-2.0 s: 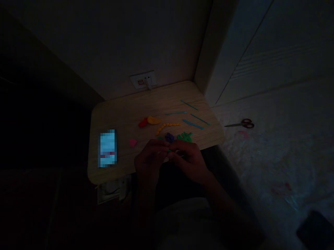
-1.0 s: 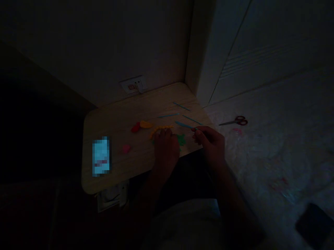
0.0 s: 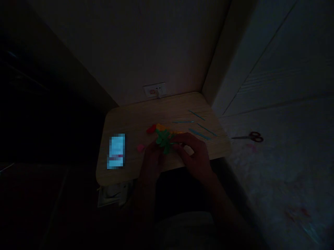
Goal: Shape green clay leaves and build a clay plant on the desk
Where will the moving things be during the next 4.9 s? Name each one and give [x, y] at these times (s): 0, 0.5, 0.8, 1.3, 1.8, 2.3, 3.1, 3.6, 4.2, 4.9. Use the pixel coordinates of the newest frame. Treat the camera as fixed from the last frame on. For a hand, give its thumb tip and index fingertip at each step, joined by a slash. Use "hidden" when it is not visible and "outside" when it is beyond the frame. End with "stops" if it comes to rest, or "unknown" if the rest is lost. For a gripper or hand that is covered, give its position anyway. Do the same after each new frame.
green clay leaf cluster: [165, 141] [164, 139] [166, 141] [171, 144] [172, 146] [175, 145] [173, 147] [176, 147] [178, 147] [174, 149]
left hand: [169, 144]/[167, 139] [168, 142]/[167, 140] [169, 142]/[166, 140] [172, 148]/[170, 144] [173, 149]/[175, 145] [174, 149]/[176, 147] [172, 149]/[175, 146] [173, 150]/[176, 148] [177, 153]/[179, 149] [165, 151]/[164, 139]
right hand: [174, 145]/[170, 145] [173, 148]/[166, 146] [175, 149]/[169, 145] [177, 149]/[176, 150] [178, 150]/[178, 153] [180, 148]/[181, 150] [178, 150]/[177, 150] [181, 150]/[179, 152] [182, 149]/[181, 152] [187, 144]/[184, 145]

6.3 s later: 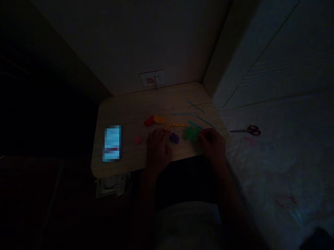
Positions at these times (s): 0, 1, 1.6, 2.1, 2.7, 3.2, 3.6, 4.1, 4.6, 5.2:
small green clay lump: hidden [176, 143] [175, 147] [175, 149] [175, 146] [176, 146] hidden hidden hidden [164, 145]
left hand: [167, 145]/[171, 133] [175, 145]/[176, 141] [177, 147]/[177, 146] [178, 149]/[179, 147] [177, 147]/[176, 143] [178, 149]/[177, 146] [176, 156]/[181, 153] [168, 149]/[169, 152] [162, 146]/[170, 141] [167, 145]/[169, 138]
right hand: [198, 134]/[200, 134] [185, 143]/[186, 137] [178, 147]/[175, 150] [177, 147]/[176, 148] [178, 147]/[177, 143] [175, 150]/[175, 147] [174, 156]/[173, 156] [188, 144]/[187, 146] [194, 136]/[190, 140] [182, 138]/[181, 139]

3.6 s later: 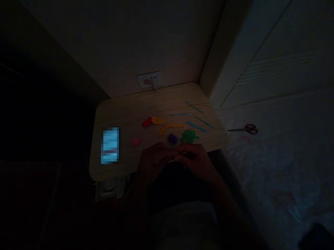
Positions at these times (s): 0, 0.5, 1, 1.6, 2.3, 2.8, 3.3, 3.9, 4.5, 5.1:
tiny rolled green clay piece: hidden hidden hidden hidden hidden hidden hidden [178, 147] [172, 143] hidden
left hand: [174, 157]/[179, 154] [166, 151]/[167, 153] [160, 147]/[168, 141] [165, 146]/[167, 139] [172, 146]/[175, 140] unknown
right hand: [172, 157]/[171, 157] [186, 145]/[185, 147] [192, 136]/[188, 141] [180, 139]/[179, 140] [177, 141]/[180, 118] [148, 172]/[166, 128] [163, 156]/[174, 117] [186, 132]/[188, 108] [172, 144]/[173, 145] [175, 142]/[174, 156]

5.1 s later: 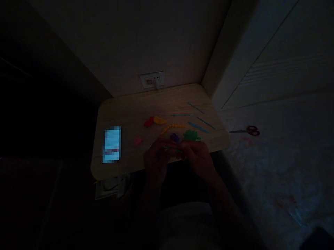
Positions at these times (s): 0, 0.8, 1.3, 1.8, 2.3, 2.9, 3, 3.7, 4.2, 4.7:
left hand: [175, 148]/[174, 148] [174, 153]/[171, 152] [170, 149]/[171, 148] [169, 148]/[171, 146] [172, 149]/[172, 147] [170, 144]/[168, 143] [170, 145]/[167, 142] [172, 147]/[171, 147] [172, 146]/[169, 143] [176, 151]/[174, 145]
right hand: [177, 143]/[176, 156] [171, 152]/[171, 153] [172, 149]/[173, 151] [171, 149]/[172, 149] [170, 147]/[174, 150] [172, 145]/[178, 143] [173, 145]/[178, 144] [172, 150]/[172, 146] [174, 148]/[174, 143] [175, 146]/[174, 143]

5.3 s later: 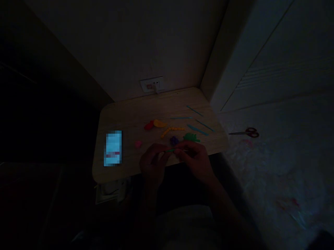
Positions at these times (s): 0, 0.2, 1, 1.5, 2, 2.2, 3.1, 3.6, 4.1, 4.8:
right hand: [173, 150]/[173, 151] [173, 150]/[175, 155] [175, 150]/[173, 150] [175, 152]/[173, 151] [178, 149]/[176, 150] [178, 150]/[175, 151] [171, 153]/[170, 152] [170, 154]/[170, 156] [172, 152]/[172, 159] [168, 157]/[169, 155]

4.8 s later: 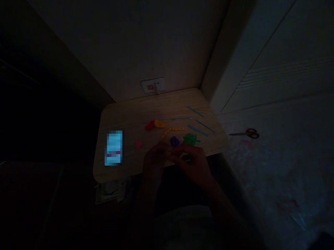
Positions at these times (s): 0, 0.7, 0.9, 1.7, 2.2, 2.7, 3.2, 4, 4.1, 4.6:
left hand: [171, 152]/[169, 152] [172, 150]/[169, 151] [167, 148]/[164, 143] [171, 149]/[168, 147] [170, 153]/[171, 153] [174, 153]/[172, 151] [173, 157]/[172, 154] stops
right hand: [169, 157]/[169, 156] [182, 146]/[180, 147] [182, 146]/[180, 148] [175, 151]/[174, 150] [174, 152]/[174, 156] [173, 154]/[170, 155] [171, 154]/[170, 165] [172, 154]/[172, 152] [172, 155]/[172, 152] [175, 153]/[171, 156]

